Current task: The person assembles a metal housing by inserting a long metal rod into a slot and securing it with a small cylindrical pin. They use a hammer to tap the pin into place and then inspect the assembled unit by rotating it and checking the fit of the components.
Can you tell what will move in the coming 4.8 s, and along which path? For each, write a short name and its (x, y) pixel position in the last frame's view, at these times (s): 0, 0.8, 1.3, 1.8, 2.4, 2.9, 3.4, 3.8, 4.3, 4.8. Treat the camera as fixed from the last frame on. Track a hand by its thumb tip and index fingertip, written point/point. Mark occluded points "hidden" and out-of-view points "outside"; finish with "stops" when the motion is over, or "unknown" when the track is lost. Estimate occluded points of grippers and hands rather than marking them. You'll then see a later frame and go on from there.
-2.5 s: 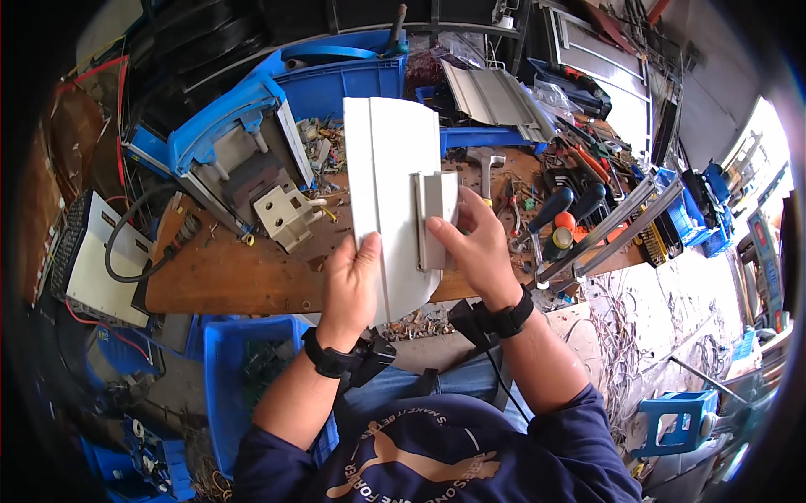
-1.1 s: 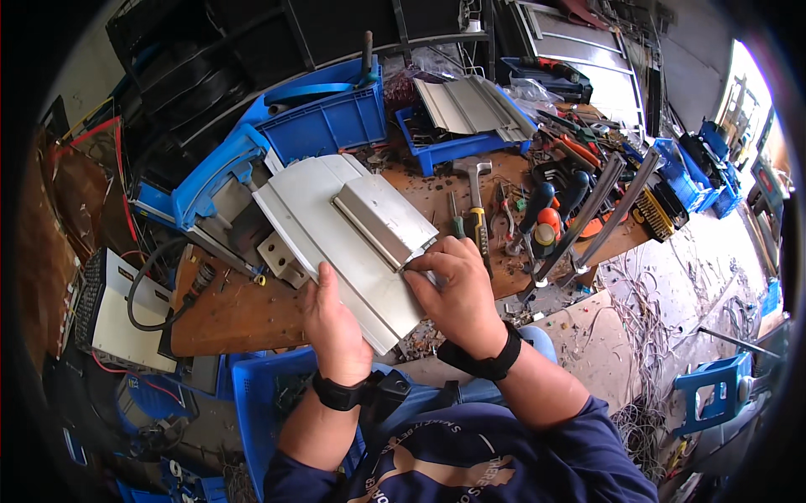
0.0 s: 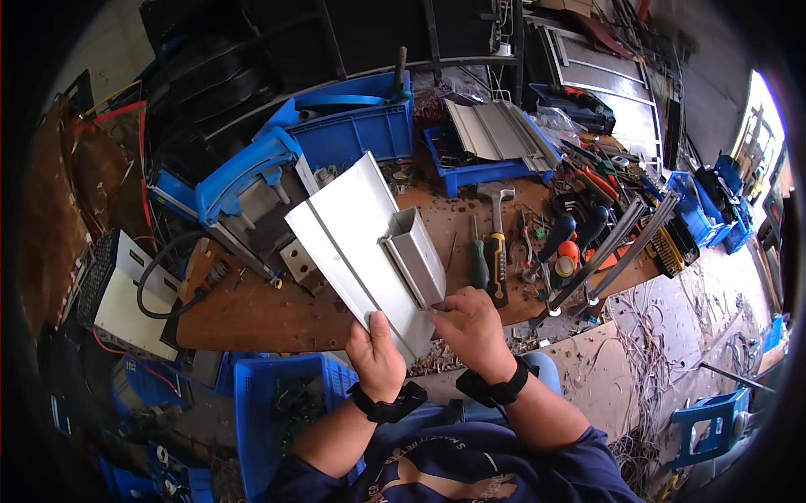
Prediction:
curved aluminium panel with rectangular tube: (369, 255) (383, 286) (365, 295) (340, 297) (325, 304) (325, 303) (327, 306) (325, 307) (325, 303) (338, 301)
left hand: (374, 314)/(384, 307) (380, 344)/(375, 325) (375, 348)/(372, 331) (358, 344)/(353, 330) (333, 336)/(321, 323) (334, 339)/(325, 321) (325, 336)/(323, 316) (315, 340)/(314, 321) (317, 346)/(309, 342) (347, 335)/(339, 327)
right hand: (437, 319)/(444, 310) (443, 322)/(446, 297) (435, 326)/(435, 298) (446, 333)/(445, 309) (447, 346)/(448, 323) (443, 352)/(442, 334) (442, 355)/(442, 336) (443, 356)/(441, 339) (445, 357)/(443, 340) (447, 350)/(447, 328)

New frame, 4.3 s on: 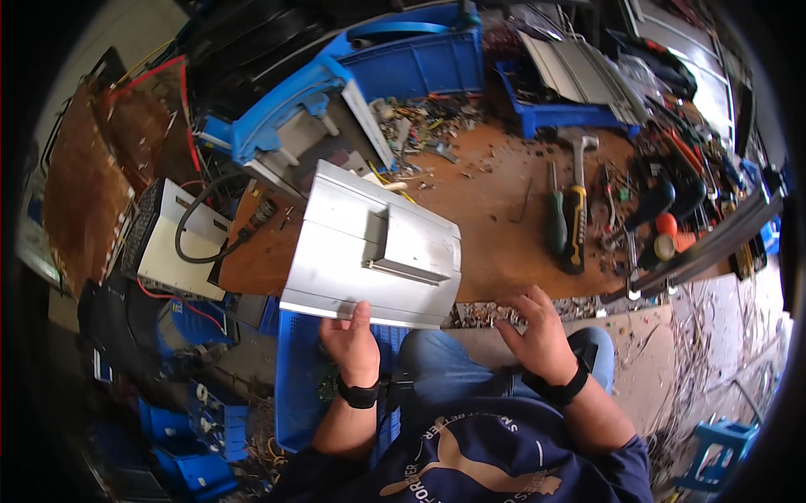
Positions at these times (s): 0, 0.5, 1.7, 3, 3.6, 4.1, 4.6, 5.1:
curved aluminium panel with rectangular tube: (374, 250) (391, 250) (489, 287) (551, 270) (494, 206) (453, 187) (439, 177) (437, 172)
left hand: (360, 300)/(352, 295) (396, 291)/(388, 280) (476, 363)/(472, 329) (498, 322)/(494, 276) (451, 246)/(430, 220) (415, 233)/(409, 224) (404, 230)/(383, 203) (422, 232)/(383, 205)
right hand: (504, 325)/(504, 304) (508, 317)/(511, 292) (504, 325)/(505, 318) (542, 306)/(543, 287) (513, 237)/(519, 231) (482, 210)/(489, 203) (467, 195)/(472, 186) (477, 216)/(479, 174)

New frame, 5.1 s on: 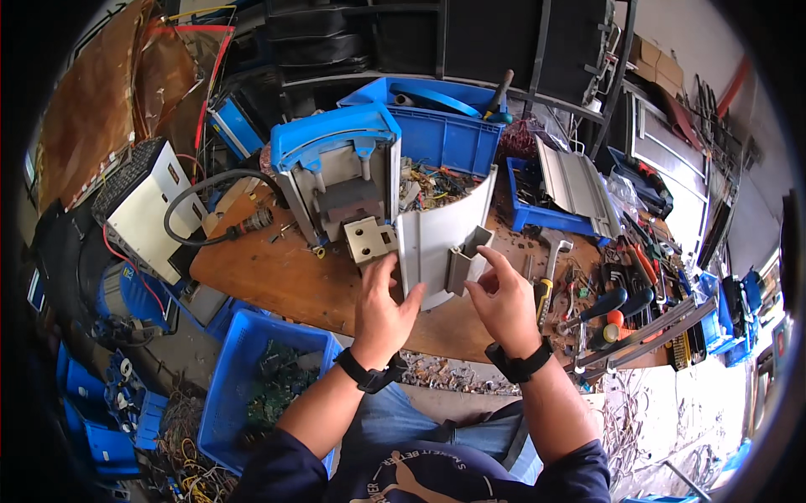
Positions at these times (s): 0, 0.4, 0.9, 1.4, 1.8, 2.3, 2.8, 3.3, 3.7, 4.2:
left hand: (420, 288)/(394, 256) (404, 272)/(380, 241) (400, 325)/(396, 305) (422, 340)/(420, 331) (383, 374)/(380, 365) (357, 394)/(356, 381) (362, 381)/(363, 365) (377, 382)/(378, 364) (387, 392)/(386, 379) (405, 381)/(405, 368)
right hand: (469, 286)/(480, 254) (482, 327)/(492, 299) (517, 407)/(524, 393) (497, 408)/(501, 392) (517, 414)/(521, 404) (542, 423)/(546, 417) (560, 435)/(564, 431) (542, 448)/(544, 447) (542, 452)/(544, 451) (537, 454)/(538, 454)

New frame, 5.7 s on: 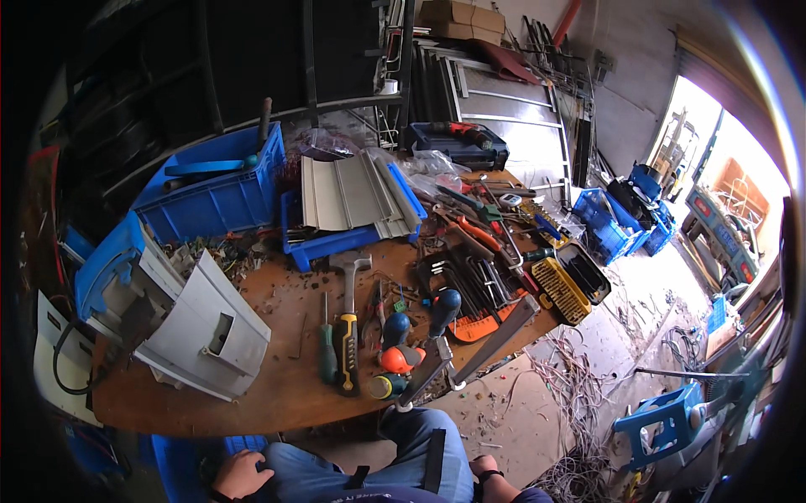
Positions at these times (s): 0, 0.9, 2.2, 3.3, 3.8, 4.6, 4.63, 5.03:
small brass-coloured pin: hidden hidden hidden hidden (408, 288) (293, 296) (291, 308) (301, 386)
left hand: (273, 475)/(262, 461) (278, 477)/(268, 465) (381, 296)/(384, 291) (389, 295)/(393, 291) (385, 288)/(392, 287) (286, 311)/(293, 301) (281, 326)/(289, 317) (289, 399)/(307, 388)
right hand: (467, 463)/(471, 465) (472, 468)/(475, 470) (480, 464)/(479, 466) (486, 473)/(486, 476) (485, 473)/(486, 477) (491, 451)/(489, 453) (492, 447)/(491, 447) (434, 471)/(432, 459)

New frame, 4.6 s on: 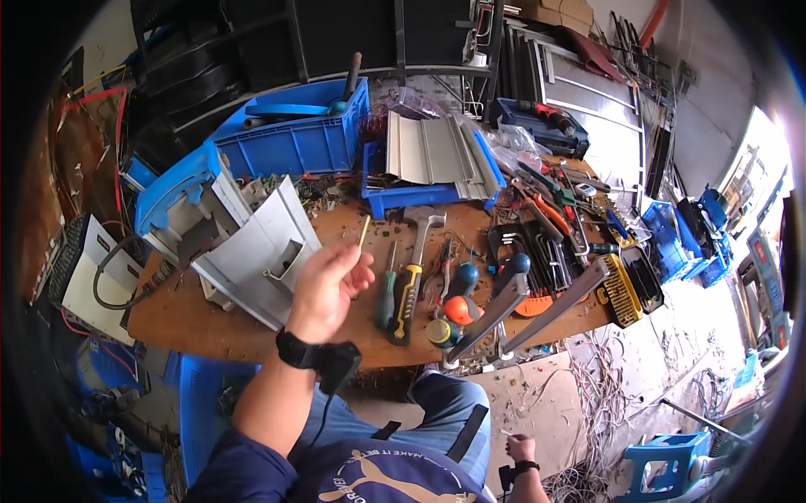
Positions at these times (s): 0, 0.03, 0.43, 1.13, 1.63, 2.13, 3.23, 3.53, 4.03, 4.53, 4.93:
small brass-coloured pin: (364, 234) (359, 245) (353, 322) (315, 346) (307, 347) (306, 354) (271, 306) (275, 251) (278, 264) (281, 258) (284, 261)
left hand: (354, 247)/(362, 240) (346, 260)/(356, 254) (338, 332)/(359, 325) (298, 354)/(316, 348) (290, 349)/(305, 341) (279, 345)/(296, 340) (279, 306)/(266, 293) (283, 284)/(266, 270) (288, 269)/(278, 260) stops
right hand: (509, 439)/(506, 441) (511, 435)/(510, 435) (456, 439)/(458, 426) (322, 327)/(319, 331) (309, 355)/(308, 341) (306, 364)/(301, 351) (277, 301)/(279, 288) (275, 242)/(284, 236) (271, 249)/(279, 243) (275, 247)/(286, 241) (282, 246)/(291, 239)

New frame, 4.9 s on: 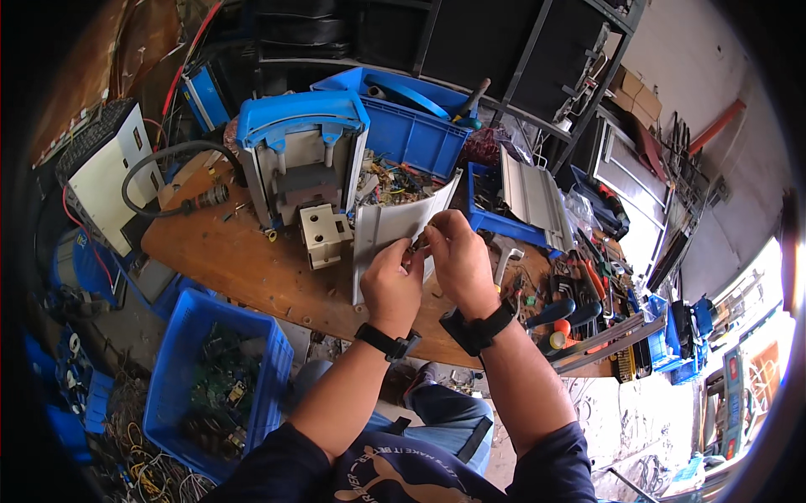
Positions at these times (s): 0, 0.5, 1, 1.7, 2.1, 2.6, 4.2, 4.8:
claw hammer with black and yellow handle: (500, 273) (500, 273) (500, 273) (495, 289) (494, 288) (494, 290) (480, 336) (480, 330)
left hand: (419, 252)/(409, 239) (421, 254)/(413, 246) (419, 248)/(414, 250) (415, 244)/(408, 250) (415, 243)/(408, 248) (416, 240)/(408, 249) (418, 248)/(413, 253) (418, 248)/(412, 256)
right hand: (429, 230)/(436, 226) (426, 233)/(437, 229) (424, 238)/(433, 230) (487, 317)/(492, 311) (479, 310)/(496, 306) (473, 311)/(478, 311) (483, 432)/(472, 400) (487, 431)/(472, 395)

